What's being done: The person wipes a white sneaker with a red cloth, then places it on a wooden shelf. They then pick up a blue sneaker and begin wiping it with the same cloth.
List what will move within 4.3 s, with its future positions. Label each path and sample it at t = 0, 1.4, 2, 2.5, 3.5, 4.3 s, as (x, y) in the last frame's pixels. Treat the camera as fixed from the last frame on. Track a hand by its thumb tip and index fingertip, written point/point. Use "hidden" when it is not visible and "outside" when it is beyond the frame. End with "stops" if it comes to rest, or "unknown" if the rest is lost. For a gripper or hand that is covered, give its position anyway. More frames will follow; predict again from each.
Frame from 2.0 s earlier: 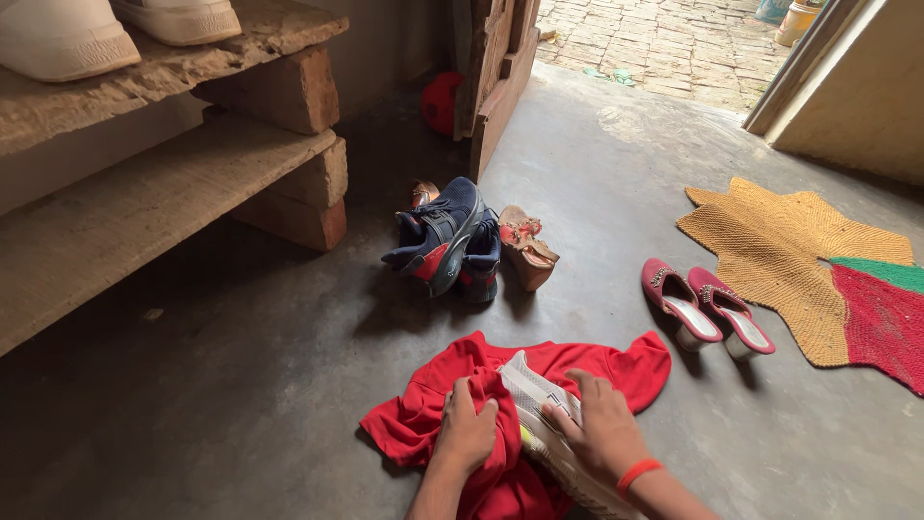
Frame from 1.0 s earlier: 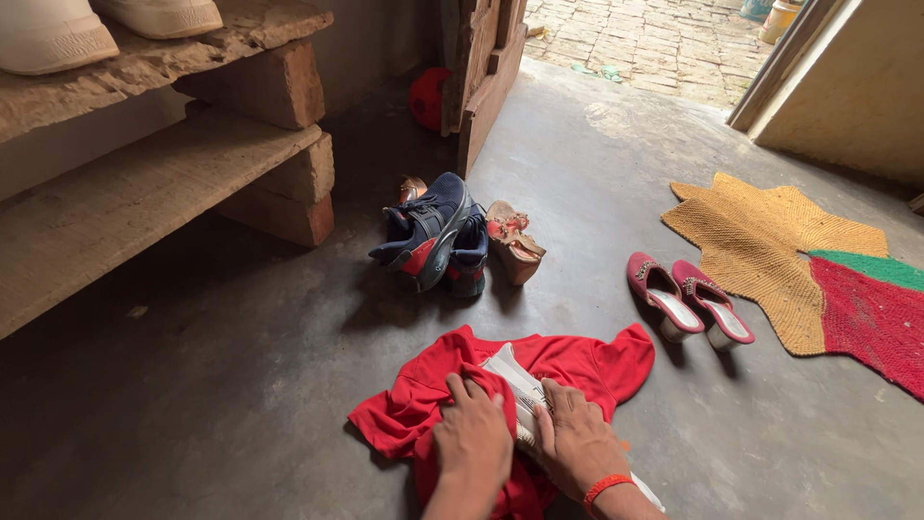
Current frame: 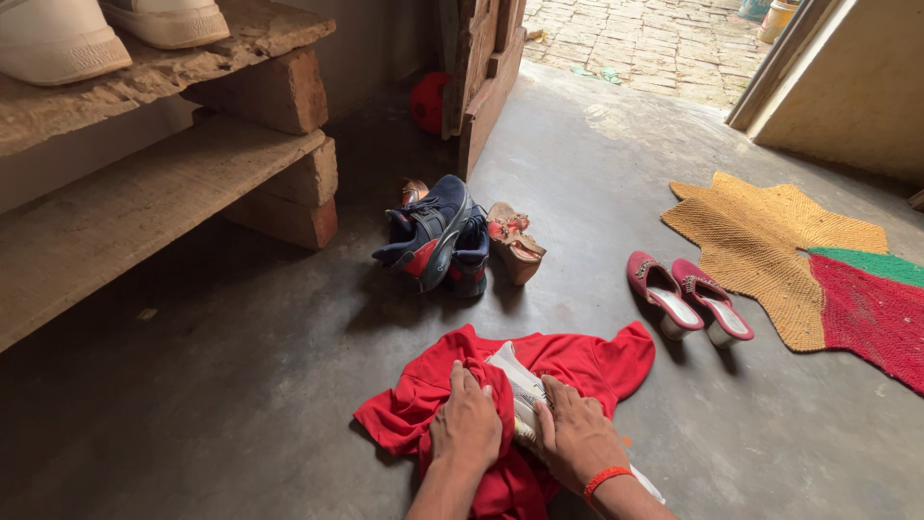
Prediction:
white sneaker with lime-green sole: (534, 410) (539, 409) (523, 394) (536, 409) stops
left hand: (489, 391)/(463, 373) (491, 398)/(480, 365) (537, 424)/(543, 388) (481, 385)/(462, 377) (509, 418)/(469, 380) (505, 413)/(470, 384)

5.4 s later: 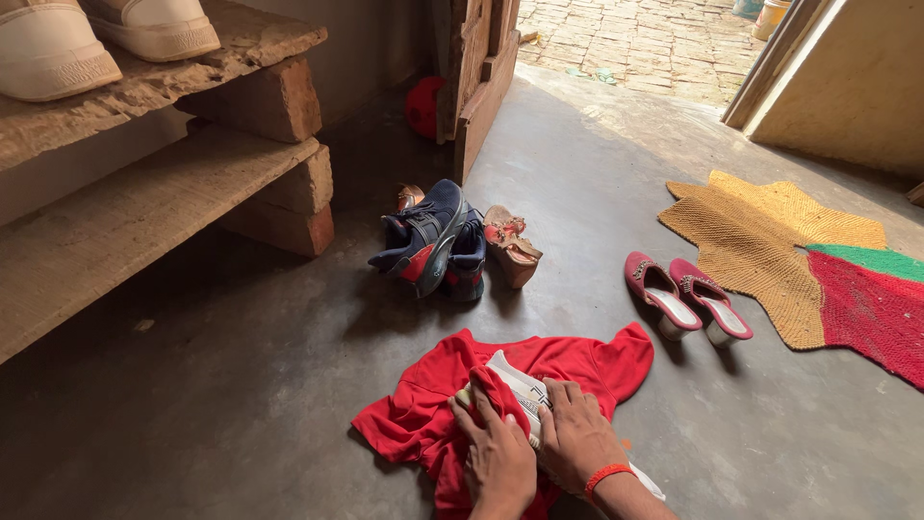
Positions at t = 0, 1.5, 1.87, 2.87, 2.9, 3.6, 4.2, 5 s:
white sneaker with lime-green sole: (534, 409) (532, 404) (528, 409) (497, 371) (521, 398) (535, 409) stops
left hand: (511, 415)/(469, 379) (502, 401)/(472, 373) (465, 385)/(450, 376) (531, 408)/(529, 393) (525, 404)/(522, 390) (519, 400)/(508, 377) (512, 391)/(500, 360) (468, 370)/(471, 374)

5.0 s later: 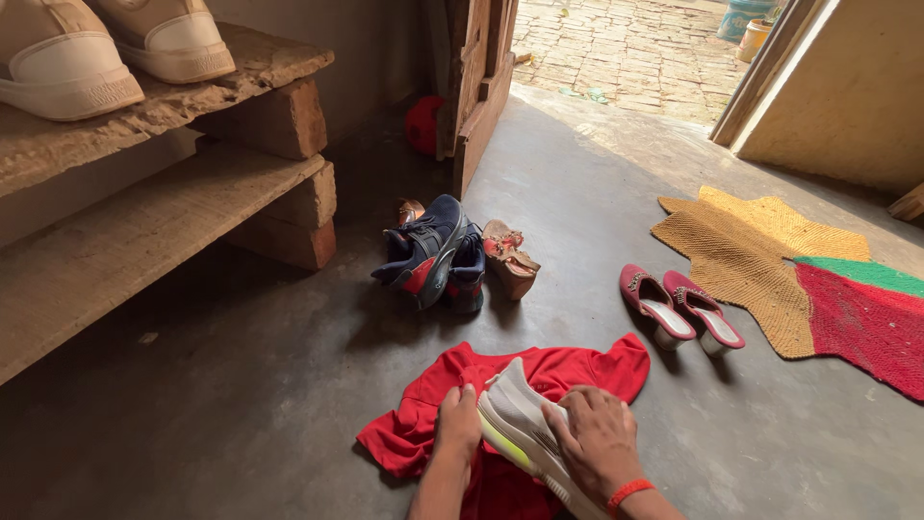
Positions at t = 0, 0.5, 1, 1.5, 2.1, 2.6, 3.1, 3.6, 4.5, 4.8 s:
white sneaker with lime-green sole: (537, 430) (559, 444) (512, 401) (524, 417) (517, 403) (521, 406) (529, 422) (541, 419) (520, 407) (526, 416)
left hand: (468, 386)/(471, 391) (489, 380)/(491, 376) (447, 370)/(453, 369) (497, 413)/(487, 403) (521, 447)/(521, 426) (526, 446)/(520, 429) (513, 423)/(507, 404) (534, 439)/(520, 421) (551, 422)/(540, 413) (539, 419)/(524, 408)
right hand: (548, 414)/(556, 398) (559, 376)/(559, 391) (542, 426)/(537, 427) (523, 473)/(531, 450) (534, 478)/(546, 418) (535, 483)/(538, 427) (538, 483)/(548, 422) (551, 425)/(548, 430) (561, 402)/(544, 407) (555, 407)/(540, 414)

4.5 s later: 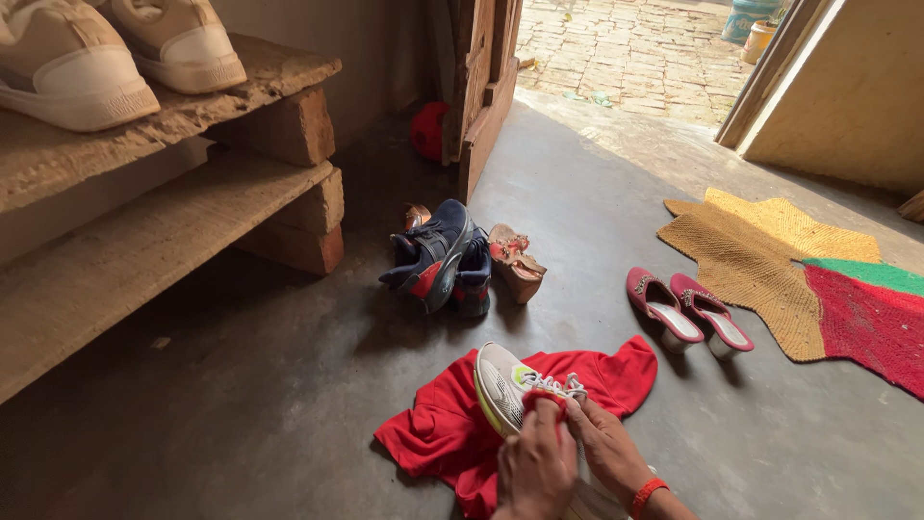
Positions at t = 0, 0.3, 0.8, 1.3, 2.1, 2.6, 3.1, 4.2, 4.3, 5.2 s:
white sneaker with lime-green sole: (528, 407) (534, 417) (552, 429) (576, 366) (434, 247) (180, 260) outside outside outside outside
red cloth: (484, 430) (479, 430) (500, 429) (546, 367) stops
left hand: (559, 423)/(548, 413) (547, 419)/(533, 408) (495, 385)/(481, 377) (541, 380)/(519, 369) (408, 254)/(430, 233) outside/(106, 236) unknown
right hand: (570, 403)/(552, 407) (563, 407)/(548, 414) (560, 432)/(556, 417) (598, 398)/(588, 366) (467, 259)/(471, 271) (228, 272)/(209, 215) outside unknown

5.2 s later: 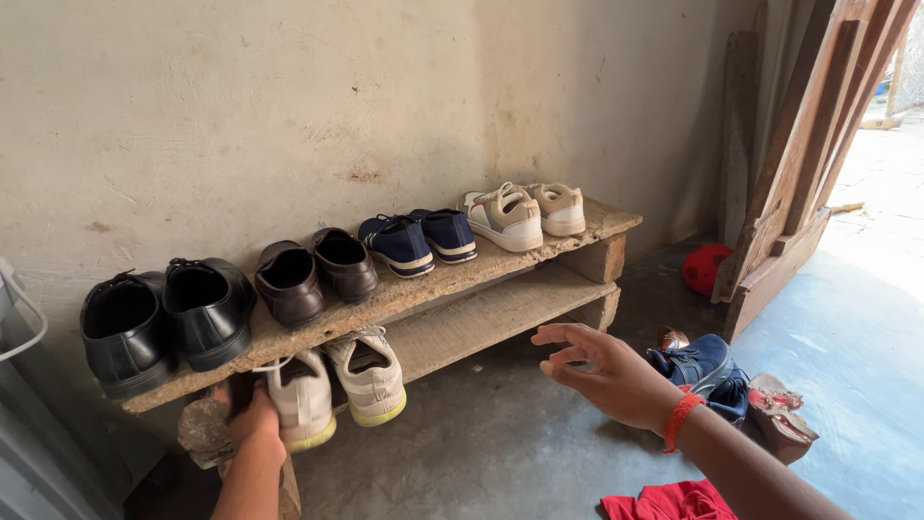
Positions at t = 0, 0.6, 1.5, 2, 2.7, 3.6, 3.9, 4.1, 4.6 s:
white sneaker with lime-green sole: (302, 397) (279, 397) (279, 397) hidden hidden hidden hidden hidden hidden
red cloth: (671, 504) (671, 504) (671, 504) (671, 504) (671, 504) (671, 504) (671, 504) (776, 473) (773, 506)
navy blue sneaker with red heel: (729, 397) (729, 397) (729, 397) (729, 397) (723, 389) (740, 376) (760, 351) (792, 344) (831, 469)
navy blue sneaker with red heel: (692, 365) (692, 365) (692, 365) (692, 365) (692, 365) (684, 367) (681, 363) (720, 390) (720, 390)
left hand: (261, 374)/(260, 404) (350, 348)/(317, 334) (642, 351)/(627, 338) (692, 411)/(676, 382) (698, 437)/(679, 396) (705, 443)/(689, 405) (711, 460)/(700, 432) (724, 513)/(709, 480) outside/(697, 499)
right hand: (547, 369)/(537, 336) (571, 371)/(559, 339) (782, 392)/(773, 372) (752, 421)/(751, 402) (717, 430)/(720, 392) (742, 408)/(739, 398) (775, 394)/(767, 378) (800, 398)/(799, 368) outside/(851, 496)

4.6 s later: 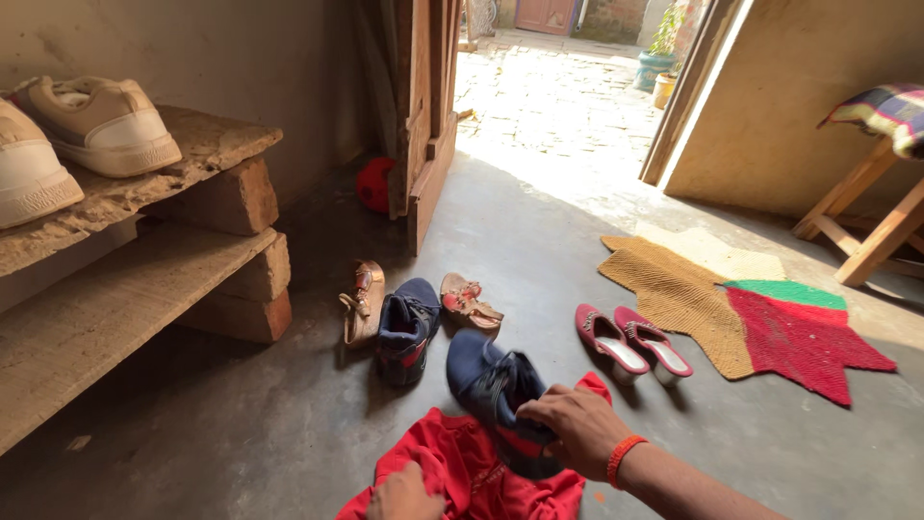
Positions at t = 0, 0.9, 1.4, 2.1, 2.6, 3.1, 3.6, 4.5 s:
red cloth: (469, 469) (503, 474) (475, 490) (432, 496) (430, 507) (437, 509) (439, 504) (445, 491)
navy blue sneaker with red heel: (501, 397) (434, 471) (455, 456) (441, 452) (439, 451) (430, 451) (455, 474) (471, 491)
left hand: (430, 496)/(413, 476) outside/(471, 477) (474, 486)/(459, 461) (494, 465)/(483, 452) (496, 477)/(481, 414) (454, 472)/(447, 449) outside/(512, 512) (440, 454)/(435, 446)
right hand: (550, 453)/(521, 415) outside/(466, 499) (499, 518)/(493, 456) (497, 479)/(489, 420) (484, 453)/(479, 391) (488, 463)/(459, 419) (502, 483)/(514, 501) (481, 465)/(486, 480)

